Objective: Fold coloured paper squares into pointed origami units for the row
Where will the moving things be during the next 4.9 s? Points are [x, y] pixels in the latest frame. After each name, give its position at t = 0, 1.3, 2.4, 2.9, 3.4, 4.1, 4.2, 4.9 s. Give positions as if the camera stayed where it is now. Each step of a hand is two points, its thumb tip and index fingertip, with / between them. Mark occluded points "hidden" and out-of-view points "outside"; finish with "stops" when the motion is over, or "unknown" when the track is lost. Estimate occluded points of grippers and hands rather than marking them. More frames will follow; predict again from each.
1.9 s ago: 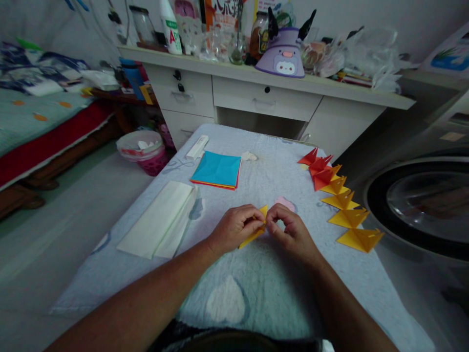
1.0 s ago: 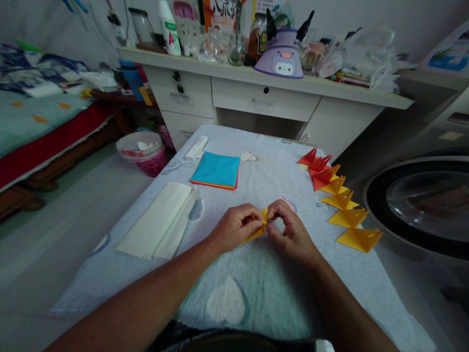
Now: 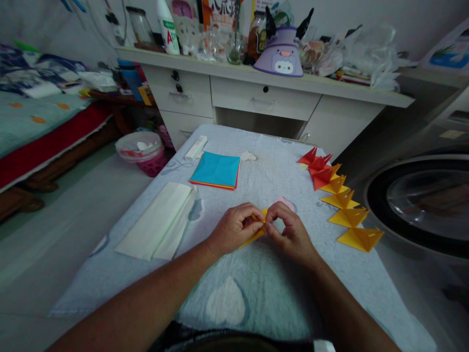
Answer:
yellow folded origami unit: [260, 228] [263, 227] [261, 218] [257, 225] [254, 225] [260, 220] [262, 216] [259, 220]
left hand: [261, 224]/[264, 224] [262, 226]/[264, 228] [257, 224]/[262, 227] [257, 224]/[261, 224] [255, 212]/[259, 212] [248, 206]/[249, 198] [244, 205]/[246, 197] [257, 213]/[256, 204]
right hand: [267, 224]/[268, 227] [266, 228]/[268, 227] [265, 227]/[266, 225] [268, 222]/[272, 227] [276, 212]/[271, 208] [275, 217]/[272, 217] [278, 214]/[276, 214] [267, 216]/[267, 220]

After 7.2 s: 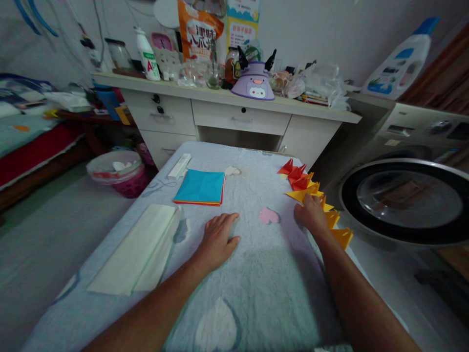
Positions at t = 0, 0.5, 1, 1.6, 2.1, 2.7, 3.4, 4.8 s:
blue paper square: [201, 187] [201, 187] [201, 187] [201, 187] [201, 187] [203, 184] [203, 183] [246, 208]
left hand: [235, 237]/[239, 218] [235, 237]/[239, 218] [236, 236]/[241, 222] [216, 209]/[212, 192] [220, 212]/[215, 198] [217, 203]/[214, 204] [206, 197]/[212, 196] [227, 200]/[225, 199]
right hand: [299, 204]/[304, 198] [298, 205]/[303, 197] [266, 217]/[266, 210] [253, 222]/[250, 213] stops

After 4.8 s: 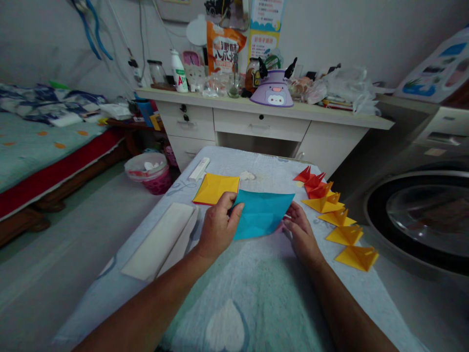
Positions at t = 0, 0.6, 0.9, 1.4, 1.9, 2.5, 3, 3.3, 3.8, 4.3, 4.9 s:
blue paper square: [260, 214] [260, 229] [259, 231] [258, 231] [259, 225] [261, 230] stops
left hand: [242, 205]/[240, 204] [240, 220]/[233, 200] [241, 225]/[247, 214] [257, 243]/[258, 234] [252, 242]/[255, 237] [247, 229]/[246, 213] [247, 229]/[250, 212] [248, 230]/[252, 213] [248, 229]/[249, 208] [245, 223]/[247, 213] [244, 224]/[246, 210]

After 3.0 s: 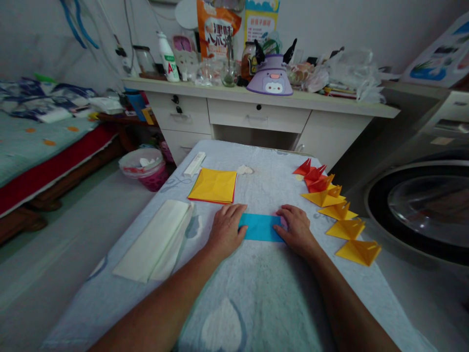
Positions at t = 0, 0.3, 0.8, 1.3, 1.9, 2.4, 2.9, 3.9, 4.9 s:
left hand: [245, 225]/[248, 207] [245, 226]/[249, 209] [245, 225]/[246, 204] [242, 219]/[244, 209] [242, 220]/[243, 206] [242, 220]/[244, 208] [248, 236]/[244, 233] [233, 237]/[240, 234] [238, 237]/[241, 214]
right hand: [276, 225]/[276, 214] [276, 226]/[276, 217] [277, 218]/[277, 217] [277, 217]/[279, 219] [278, 216]/[279, 210] [261, 228]/[260, 226] [251, 232]/[262, 224] [282, 237]/[285, 208] [275, 224]/[273, 215]

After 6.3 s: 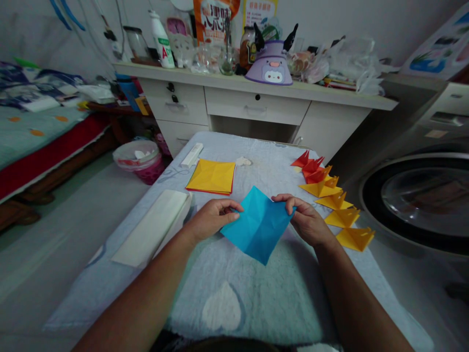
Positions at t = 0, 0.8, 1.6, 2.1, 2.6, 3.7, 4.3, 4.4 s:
blue paper square: [259, 224] [252, 217] [257, 203] [256, 200] [256, 198] [254, 211] stops
left hand: [241, 217]/[243, 213] [235, 210]/[241, 205] [241, 210]/[240, 206] [239, 209]/[235, 206] [238, 206]/[227, 186] [241, 207]/[239, 207] [239, 205]/[236, 207] [240, 206]/[236, 210]
right hand: [285, 209]/[289, 216] [275, 222]/[266, 218] [277, 213]/[276, 207] [276, 209]/[272, 202] [274, 209]/[275, 206] [277, 205]/[277, 211] stops

